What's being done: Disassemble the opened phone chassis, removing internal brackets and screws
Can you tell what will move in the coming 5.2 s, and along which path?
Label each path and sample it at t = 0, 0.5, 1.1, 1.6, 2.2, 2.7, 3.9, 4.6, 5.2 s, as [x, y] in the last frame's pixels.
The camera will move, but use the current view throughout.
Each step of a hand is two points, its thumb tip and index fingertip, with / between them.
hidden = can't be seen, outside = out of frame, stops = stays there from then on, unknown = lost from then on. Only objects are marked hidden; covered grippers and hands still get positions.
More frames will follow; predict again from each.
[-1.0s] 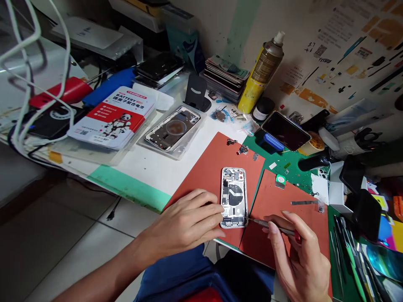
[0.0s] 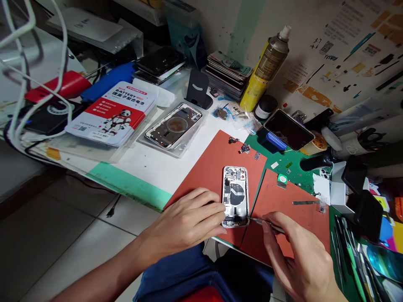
precision screwdriver with red cap: [275, 226] [269, 224] [270, 225] [270, 225] [292, 227] [324, 259] outside [337, 279] [287, 234]
left hand: [226, 227]/[227, 218] [226, 224]/[225, 219] [225, 225]/[225, 219] [225, 225]/[225, 219] [231, 229]/[233, 221] [296, 244]/[298, 252] [295, 240]/[298, 233] [229, 224]/[233, 212] [230, 223]/[232, 218]
right hand: [268, 231]/[266, 220] [267, 227]/[266, 232] [269, 229]/[266, 228] [267, 229]/[266, 227] [292, 225]/[304, 225] [335, 259]/[333, 257] outside unknown

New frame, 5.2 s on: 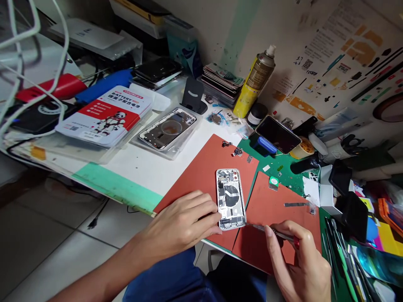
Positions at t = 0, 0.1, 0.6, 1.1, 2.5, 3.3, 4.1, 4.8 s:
precision screwdriver with red cap: [277, 233] [277, 233] [274, 233] [261, 228] [271, 229] [338, 282] outside [315, 277]
left hand: [221, 225]/[223, 219] [221, 225]/[223, 219] [221, 224]/[221, 221] [220, 223]/[221, 221] [221, 223]/[223, 223] [304, 260]/[306, 268] [294, 250]/[303, 249] [247, 225]/[253, 224]
right hand: [272, 233]/[277, 228] [271, 234]/[275, 228] [269, 233]/[272, 228] [264, 235]/[262, 240] [268, 230]/[270, 223] [347, 279]/[351, 280] outside unknown

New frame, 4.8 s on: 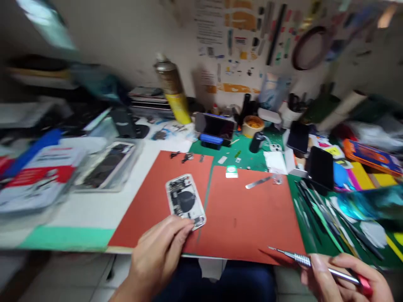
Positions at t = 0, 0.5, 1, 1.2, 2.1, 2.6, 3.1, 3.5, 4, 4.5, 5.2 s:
precision screwdriver with red cap: [263, 249] [199, 228] [197, 227] [197, 227] [179, 232] [180, 231] [184, 228] [184, 227] [234, 219] [268, 240] [345, 280]
left hand: [186, 228]/[195, 224] [180, 247]/[181, 217] [178, 241]/[183, 217] [178, 241]/[184, 216] [178, 241]/[184, 216] [177, 240]/[185, 216] [177, 238]/[183, 215] [177, 238]/[182, 215] [175, 247]/[181, 222] [221, 242]/[231, 248] [263, 221]/[269, 223]

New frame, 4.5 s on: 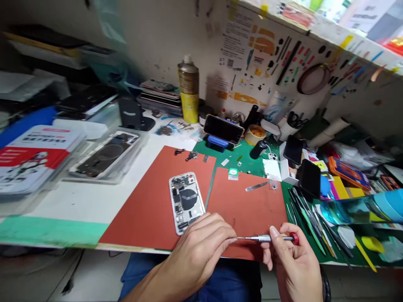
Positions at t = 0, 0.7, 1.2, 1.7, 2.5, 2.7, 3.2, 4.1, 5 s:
precision screwdriver with red cap: [269, 239] [330, 278] [290, 258] [240, 234] [201, 220] [199, 221] [194, 221] [189, 223] [188, 224]
left hand: [228, 238]/[238, 244] [262, 223]/[266, 226] [247, 226]/[259, 225] [185, 241]/[185, 218] [185, 237]/[186, 217] [185, 238]/[187, 217] [186, 238]/[185, 218] [179, 235]/[186, 217] [180, 234]/[185, 219]
right hand: [273, 232]/[280, 232] [331, 267]/[341, 277] unknown

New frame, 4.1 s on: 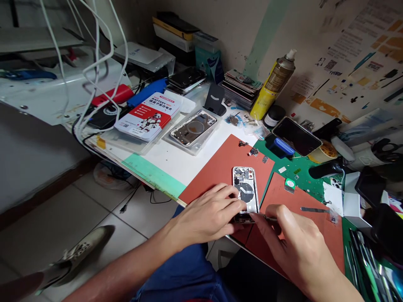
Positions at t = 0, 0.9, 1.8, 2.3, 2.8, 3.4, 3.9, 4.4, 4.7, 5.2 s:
precision screwdriver with red cap: [264, 218] [263, 218] [264, 217] [270, 218] [280, 219] [278, 215] [297, 225] outside outside outside
small black phone module: [240, 217] [240, 217] [240, 217] [240, 217] [240, 217] [245, 215] [252, 215] [315, 242] [322, 241] [320, 240]
left hand: [234, 219]/[245, 207] [236, 219]/[245, 208] [236, 221]/[245, 209] [240, 225]/[245, 208] [243, 226]/[246, 207] [247, 219]/[250, 213] [249, 216]/[250, 214] [313, 240]/[319, 244] [327, 243]/[319, 242] [322, 240]/[316, 236]
right hand: [264, 217]/[266, 228] [265, 220]/[263, 227] [265, 225]/[262, 216] [270, 221]/[269, 216] [278, 219]/[287, 217] [280, 210]/[287, 211] [298, 221]/[303, 221] outside outside outside

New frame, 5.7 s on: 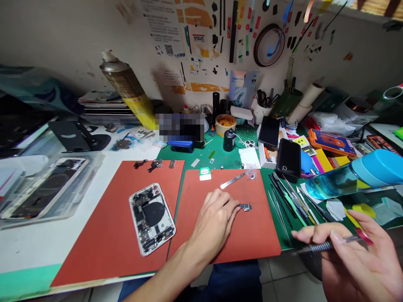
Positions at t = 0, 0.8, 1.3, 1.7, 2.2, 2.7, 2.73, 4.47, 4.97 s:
precision screwdriver with red cap: [327, 245] [274, 210] [251, 247] [253, 247] [277, 215] [278, 214] [278, 214] [260, 230] [258, 230]
small black phone module: [245, 207] [250, 203] [243, 210] [244, 209] [249, 209] [249, 209] [249, 209] [227, 211] [227, 211]
left hand: [239, 206]/[242, 207] [241, 204]/[244, 207] [243, 203]/[246, 211] [244, 204]/[247, 211] [246, 206]/[247, 209] [247, 205]/[247, 207] [247, 206]/[247, 208] [226, 209]/[230, 204] [224, 210]/[229, 206]
right hand: [333, 234]/[348, 213] [257, 207]/[254, 207] [267, 234]/[246, 214] [266, 234]/[248, 215] [255, 211]/[253, 210] [254, 212]/[255, 210] [253, 212]/[254, 210] [250, 227]/[266, 227] [250, 225]/[260, 224]

